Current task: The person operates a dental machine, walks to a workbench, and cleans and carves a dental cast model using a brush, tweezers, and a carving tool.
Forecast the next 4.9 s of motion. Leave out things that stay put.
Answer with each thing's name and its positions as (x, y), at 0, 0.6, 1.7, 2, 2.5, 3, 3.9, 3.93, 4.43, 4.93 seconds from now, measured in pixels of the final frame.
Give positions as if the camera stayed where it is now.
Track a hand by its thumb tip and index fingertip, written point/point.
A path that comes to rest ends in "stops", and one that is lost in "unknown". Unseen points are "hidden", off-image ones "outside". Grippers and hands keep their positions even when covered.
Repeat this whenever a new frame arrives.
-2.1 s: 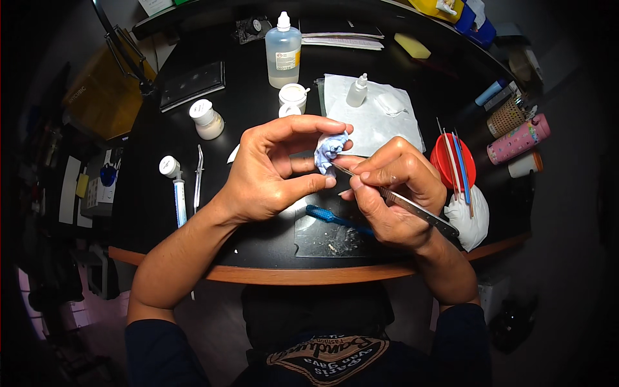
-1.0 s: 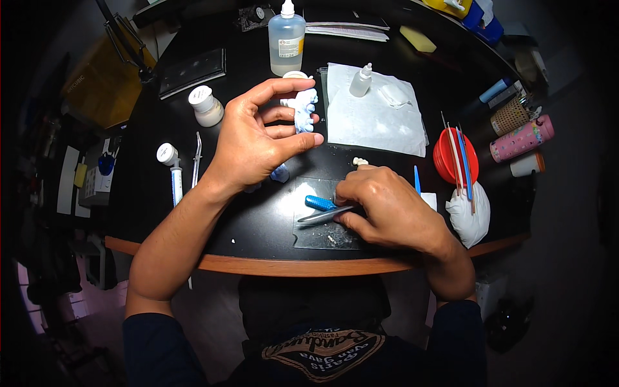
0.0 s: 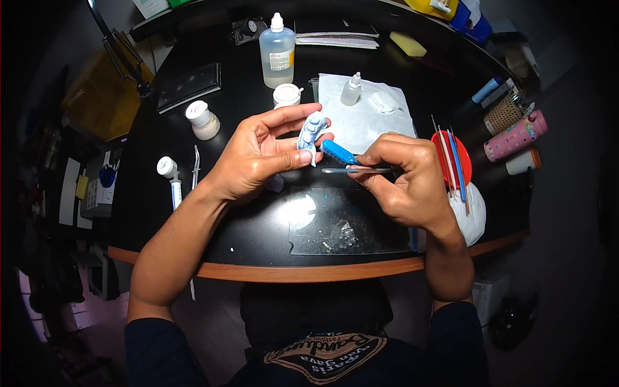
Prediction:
pale blue half-arch dental cast: (311, 134) (317, 143) (311, 137) (312, 140) (302, 129) (305, 126) (328, 134) (328, 134) (318, 137) (321, 136)
metal scalpel carving tool: (358, 170) (355, 167) (356, 160) (342, 189) (349, 189) (327, 213) (337, 133) (338, 132) (326, 133) (335, 131)
blue toothbrush: (359, 163) (358, 156) (361, 149) (341, 178) (351, 184) (333, 221) (349, 227) stops
left hand: (312, 155)/(319, 104) (318, 164)/(326, 108) (318, 168)/(318, 106) (318, 171)/(323, 113) (313, 158)/(312, 102) (306, 147)/(308, 105) (247, 109)/(260, 114) (245, 112)/(262, 107) unknown
right hand: (367, 174)/(363, 163) (356, 163)/(360, 159) (363, 159)/(364, 153) (350, 179)/(351, 173) (356, 191)/(357, 180) (334, 211)/(344, 198) (342, 135)/(347, 119) (340, 134)/(346, 118) (329, 133)/(336, 118) (333, 129)/(340, 115)

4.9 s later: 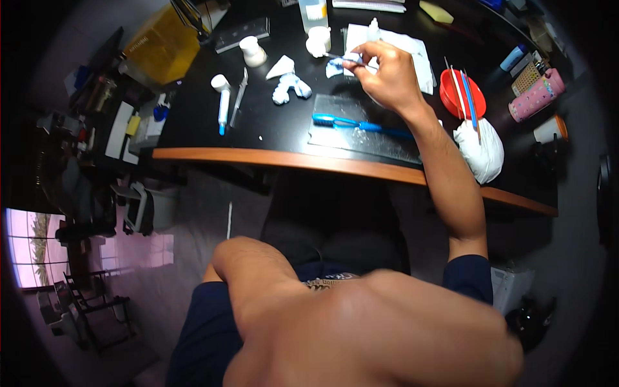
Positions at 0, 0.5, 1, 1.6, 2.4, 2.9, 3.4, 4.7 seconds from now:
pale blue half-arch dental cast: (340, 65) (336, 71) (338, 73) (339, 72) (341, 72) (339, 72) (331, 75) (344, 73)
metal scalpel carving tool: (351, 62) (347, 67) (351, 68) (349, 67) (351, 68) (347, 69) (338, 70) (351, 70)
right hand: (350, 60)/(355, 51) (346, 66)/(350, 56) (344, 66)/(348, 57) (349, 67)/(350, 56) (349, 67)/(352, 57) (346, 67)/(350, 59) (341, 64)/(338, 62) (349, 69)/(356, 61)

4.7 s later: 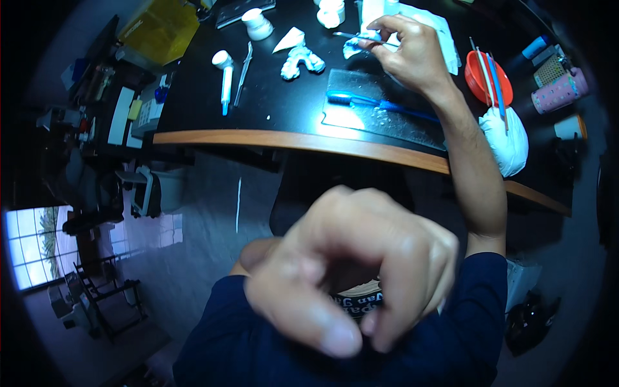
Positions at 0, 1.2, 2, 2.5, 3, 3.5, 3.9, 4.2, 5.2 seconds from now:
pale blue half-arch dental cast: (359, 43) (353, 48) (362, 29) (362, 23) (371, 29) (369, 31) (368, 31) (366, 29) (359, 24)
metal scalpel carving tool: (368, 40) (355, 48) (373, 30) (377, 39) (385, 39) (387, 38) (387, 42) (388, 40) (434, 36)
left hand: (340, 351)/(359, 345) outside (303, 6)/(307, 19) (347, 29)/(353, 6) (354, 32)/(368, 22) (350, 26)/(368, 23) (357, 35)/(368, 14) (358, 40)/(369, 10) (364, 36)/(358, 9)
right hand: (365, 38)/(373, 30) (362, 45)/(365, 37) (375, 30)/(381, 20) (384, 41)/(376, 16) (386, 39)/(378, 12) (379, 33)/(376, 8) (375, 35)/(374, 8) (375, 33)/(375, 9) (437, 10)/(397, 17)

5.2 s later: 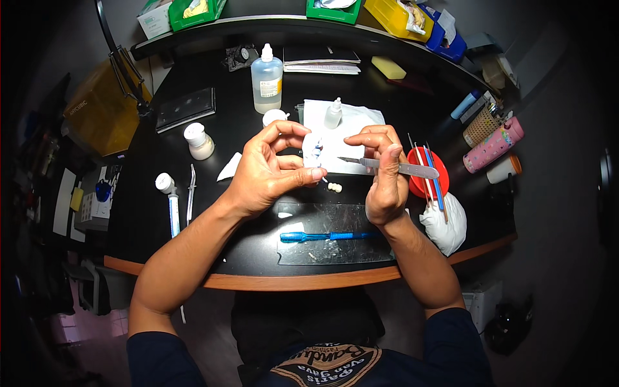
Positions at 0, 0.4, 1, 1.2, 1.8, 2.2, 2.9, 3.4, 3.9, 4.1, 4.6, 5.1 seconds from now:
metal scalpel carving tool: (389, 166) (380, 161) (368, 160) stops
right hand: (396, 140)/(351, 143) (379, 135)/(344, 144) (348, 138)/(339, 129) stops

